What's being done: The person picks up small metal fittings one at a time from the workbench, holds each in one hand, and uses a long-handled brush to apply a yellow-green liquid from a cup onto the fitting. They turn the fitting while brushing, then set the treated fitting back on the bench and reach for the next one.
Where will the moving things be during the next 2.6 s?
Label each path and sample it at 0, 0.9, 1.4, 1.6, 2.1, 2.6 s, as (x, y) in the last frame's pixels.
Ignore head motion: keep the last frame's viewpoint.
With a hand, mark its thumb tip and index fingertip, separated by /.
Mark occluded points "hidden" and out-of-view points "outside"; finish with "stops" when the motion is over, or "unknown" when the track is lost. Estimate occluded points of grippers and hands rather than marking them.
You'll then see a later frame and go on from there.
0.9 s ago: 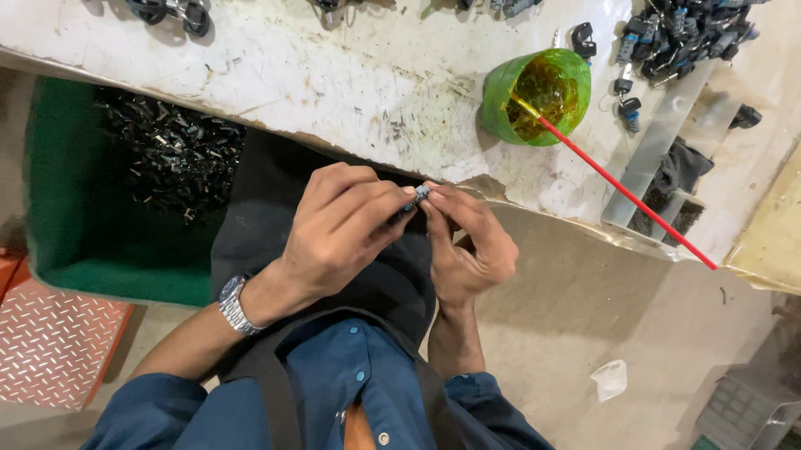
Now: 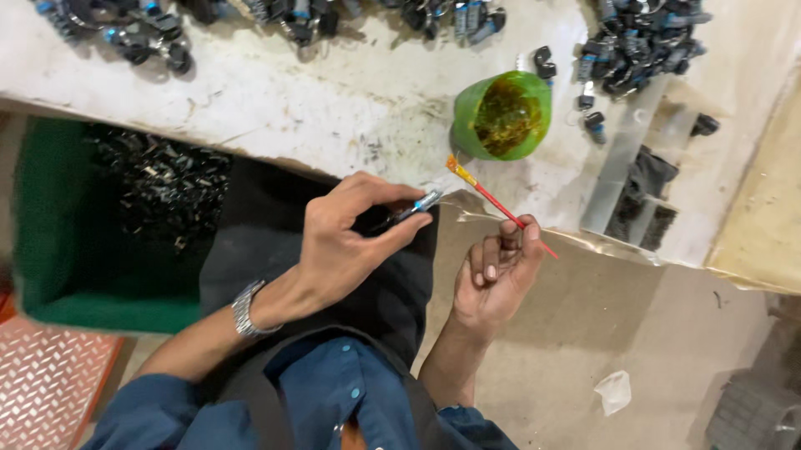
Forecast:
red long-handled brush: (501, 207) (481, 223) (527, 221) (584, 215) (567, 190) (567, 190)
metal lock fitting with black key: (413, 209) (403, 191) (400, 199) (311, 208) hidden hidden
left hand: (418, 217)/(413, 189) (409, 201)/(400, 174) (409, 202)/(399, 183) (325, 193)/(312, 177) (193, 57)/(157, 16) (241, 99)/(222, 62)
right hand: (540, 234)/(523, 223) (518, 248)/(504, 236) (555, 255)/(546, 243) (604, 237)/(597, 225) (449, 219)/(447, 212) (380, 206)/(390, 170)

